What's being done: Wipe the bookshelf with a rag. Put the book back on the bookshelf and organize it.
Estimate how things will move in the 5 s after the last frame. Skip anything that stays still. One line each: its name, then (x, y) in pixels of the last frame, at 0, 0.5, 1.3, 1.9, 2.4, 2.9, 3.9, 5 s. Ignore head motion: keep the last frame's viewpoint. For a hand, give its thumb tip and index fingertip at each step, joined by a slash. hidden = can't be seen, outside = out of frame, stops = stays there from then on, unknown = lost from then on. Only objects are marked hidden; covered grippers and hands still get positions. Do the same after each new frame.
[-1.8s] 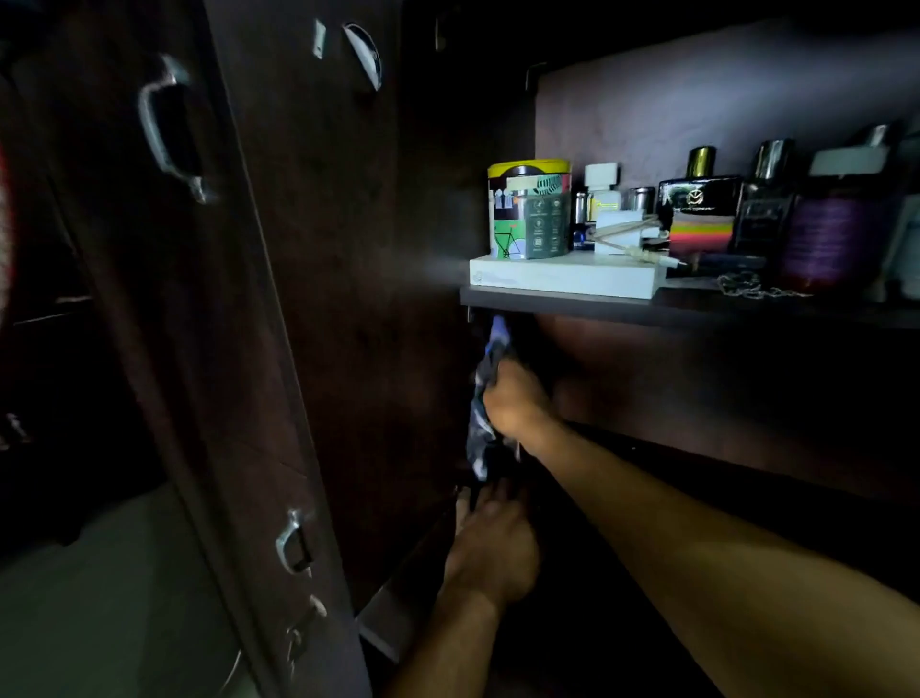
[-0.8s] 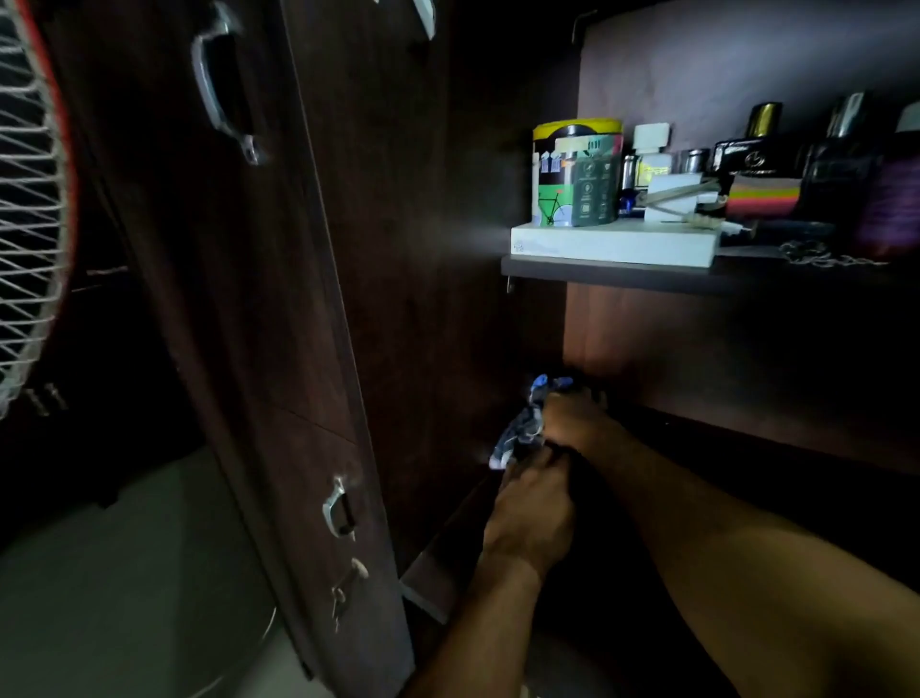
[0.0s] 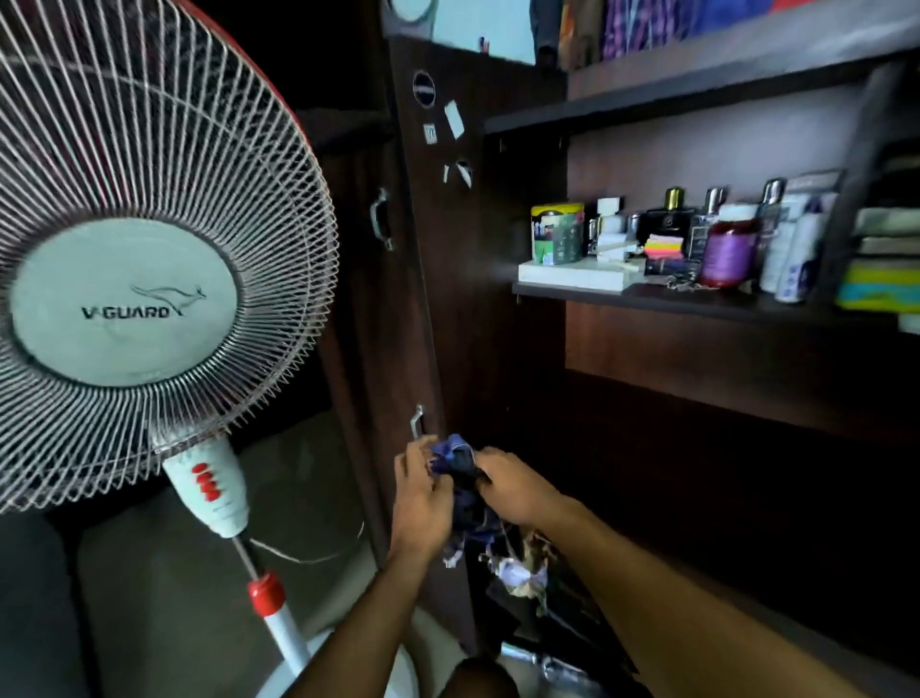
blue patterned rag: (463, 489) (526, 407) outside (436, 81) (399, 55) hidden hidden hidden
left hand: (443, 482)/(445, 445) (500, 358)/(517, 346) outside (449, 21)/(431, 56) outside outside unknown
right hand: (482, 482)/(471, 476) (558, 388)/(545, 346) (500, 111)/outside (455, 80)/(458, 54) (579, 23)/outside unknown

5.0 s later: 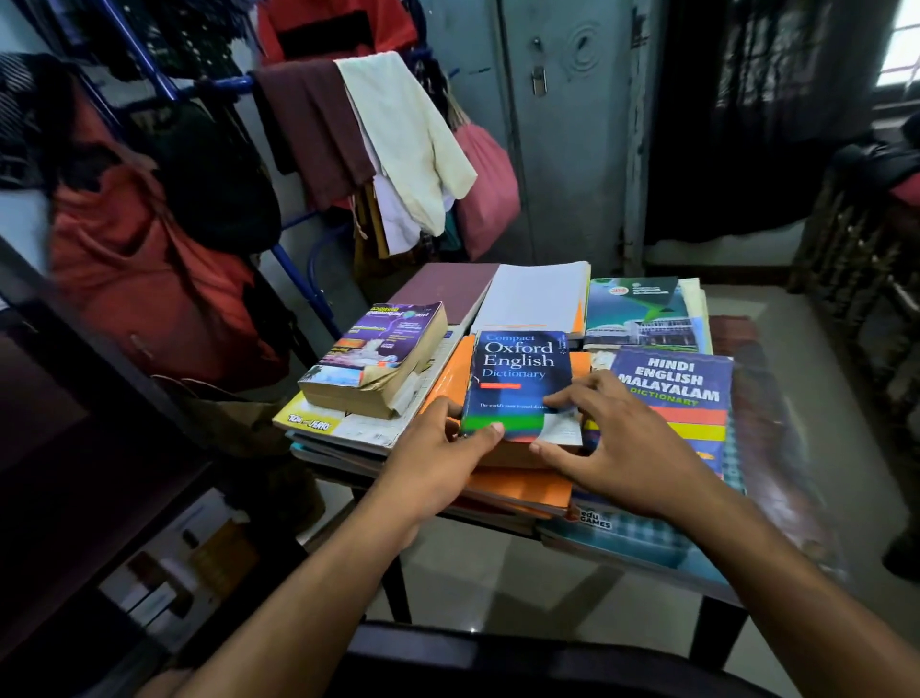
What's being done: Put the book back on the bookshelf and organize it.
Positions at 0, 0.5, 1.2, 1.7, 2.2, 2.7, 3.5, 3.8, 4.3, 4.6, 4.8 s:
blue Oxford English dictionary: (517, 389) (484, 458) outside outside outside outside outside outside outside stops
left hand: (501, 418)/(481, 424) (469, 440)/(463, 450) (43, 542)/(10, 529) (49, 501)/outside (2, 514)/outside (5, 531)/outside (5, 536)/outside (6, 529)/outside outside (44, 545)/(41, 521) (137, 527)/(137, 499)
right hand: (534, 449)/(543, 408) (511, 449)/(522, 440) (59, 591)/(87, 526) (15, 508)/(30, 444) (27, 500)/(43, 446) (10, 507)/(31, 452) (12, 469)/(47, 435) outside/(42, 441) outside/(58, 434) (80, 561)/(109, 497) (195, 449)/(219, 419)

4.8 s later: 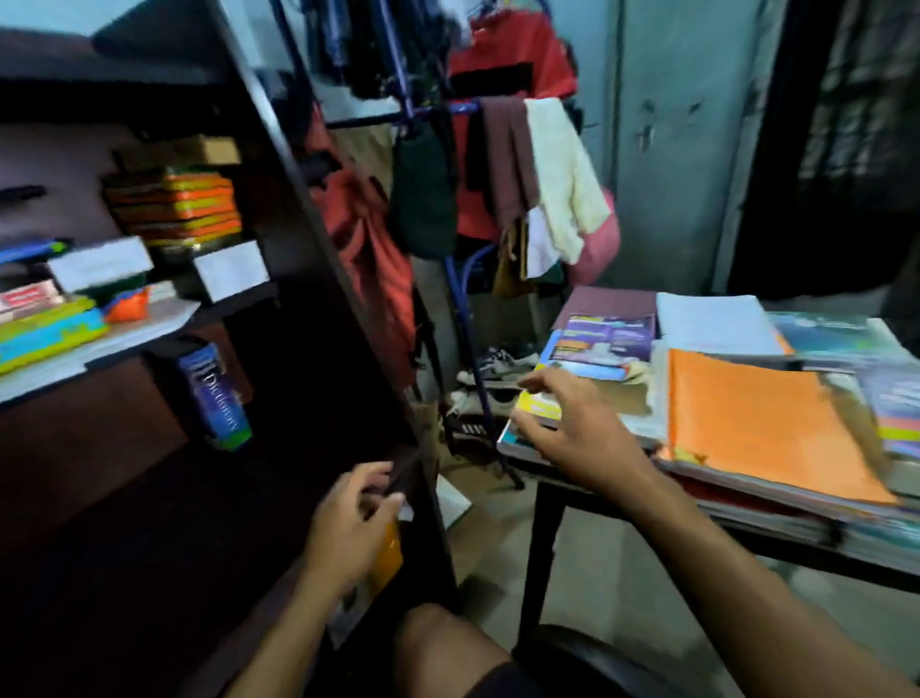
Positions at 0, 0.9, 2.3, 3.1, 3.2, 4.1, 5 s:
thick purple book: (601, 354) (604, 362) (136, 461) (182, 427) (178, 425) (183, 424) (177, 418)
left hand: (398, 496)/(396, 469) (600, 362)/(569, 368) (207, 505)/(103, 496) (207, 463)/(159, 456) (199, 454)/(159, 455) (199, 471)/(160, 442) (617, 458)/(615, 419)
right hand: (514, 416)/(518, 394) (629, 392)/(638, 378) (177, 575)/(167, 459) (203, 480)/(206, 436) (200, 469)/(209, 419) (207, 485)/(204, 416) (641, 461)/(635, 403)

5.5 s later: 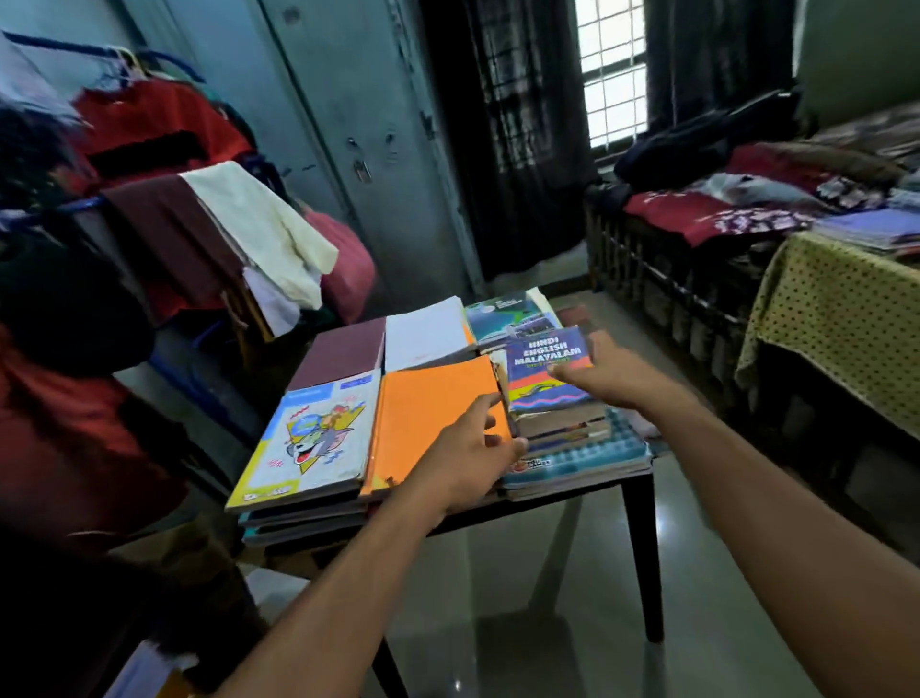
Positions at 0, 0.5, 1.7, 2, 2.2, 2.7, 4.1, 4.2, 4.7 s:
worn Hindi English Malayalam dictionary: (551, 374) (566, 379) outside outside outside outside outside outside outside
loose purple dictionary cover: (549, 368) (564, 372) outside outside outside outside outside outside outside
left hand: (526, 434)/(506, 387) (581, 438)/(579, 403) outside outside outside outside outside stops
right hand: (551, 374)/(584, 355) (594, 376)/(598, 387) outside outside outside outside outside outside outside

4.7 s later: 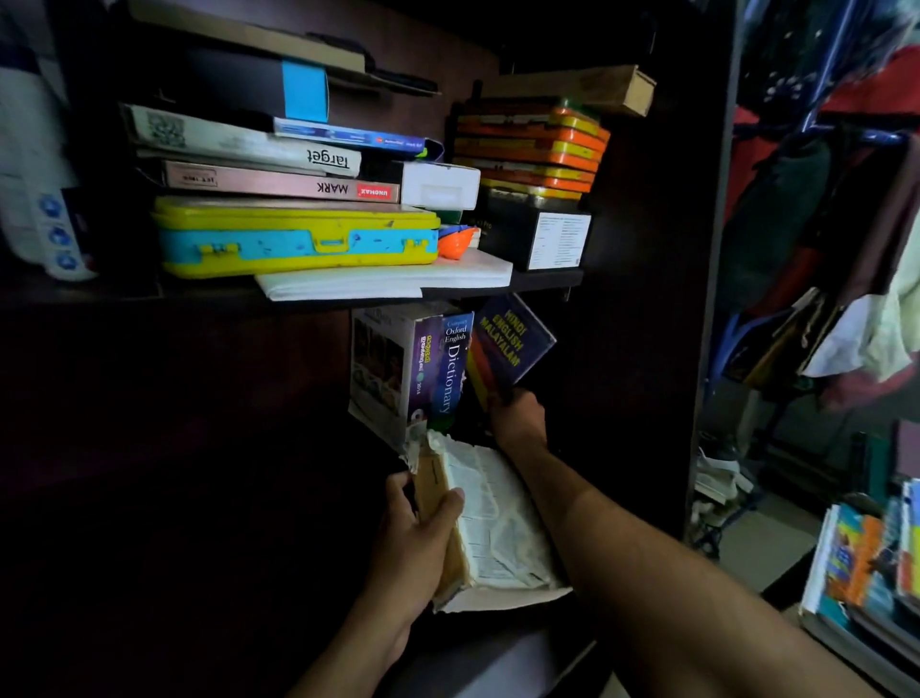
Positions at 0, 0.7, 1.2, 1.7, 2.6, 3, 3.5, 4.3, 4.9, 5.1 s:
blue Oxford English dictionary: (451, 367) (451, 367) (451, 367) (451, 367) (451, 367) (451, 367) (451, 367) (480, 360) (477, 363) (476, 368)
thick purple book: (395, 374) (395, 374) (395, 374) (395, 374) (395, 374) (395, 374) (395, 374) (427, 367) (421, 367) (418, 371)
worn Hindi English Malayalam dictionary: (486, 521) (458, 463) (536, 459) (531, 385) (487, 364) (485, 362) (484, 358) (497, 354) stops
loose purple dictionary cover: (507, 348) (502, 351) (502, 351) (502, 351) (502, 351) (502, 351) (549, 325) (563, 323) (574, 324) hidden
left hand: (458, 485)/(433, 474) (465, 481)/(418, 435) (482, 475)/(510, 460) (436, 473)/(426, 441) (418, 420)/(381, 371) (426, 426)/(382, 375) (429, 436)/(390, 378) (445, 440)/(415, 369) (442, 427)/(413, 360) (434, 432)/(398, 361)
right hand: (494, 394)/(494, 402) (481, 518)/(502, 471) (464, 543)/(530, 473) (517, 419)/(556, 378) (480, 400)/(509, 363) (464, 410)/(499, 376) (481, 406)/(492, 377) (479, 403)/(501, 370) (483, 411)/(503, 375) (481, 420)/(498, 384)

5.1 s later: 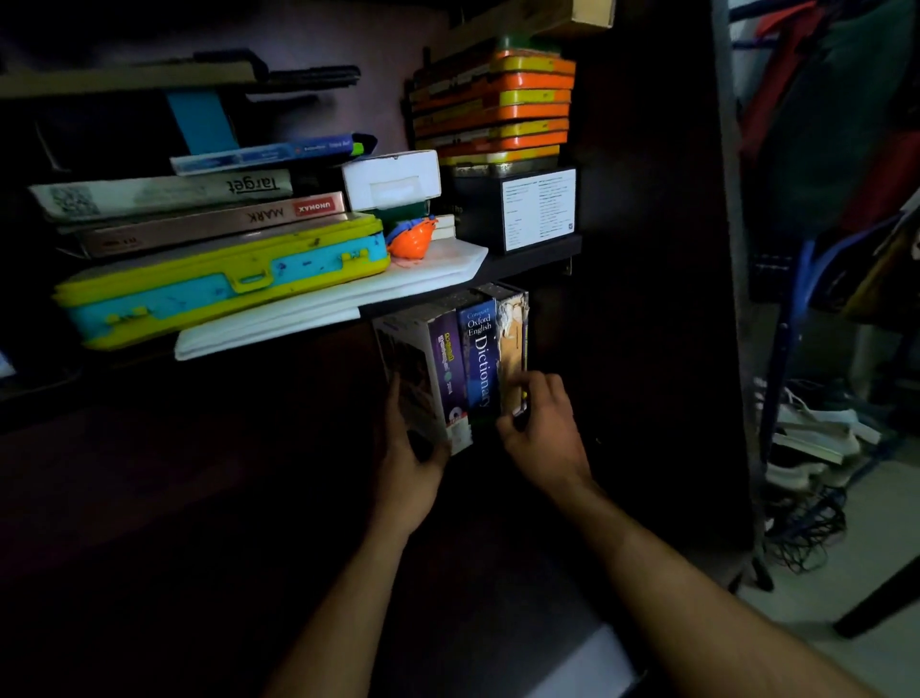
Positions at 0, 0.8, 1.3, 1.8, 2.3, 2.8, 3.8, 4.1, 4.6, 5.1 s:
green paperback book: hidden hidden hidden hidden hidden hidden (381, 576) (364, 558) (272, 521) (341, 496)
green paperback book: hidden hidden hidden hidden hidden hidden (318, 559) (321, 561) (246, 543) (272, 491)

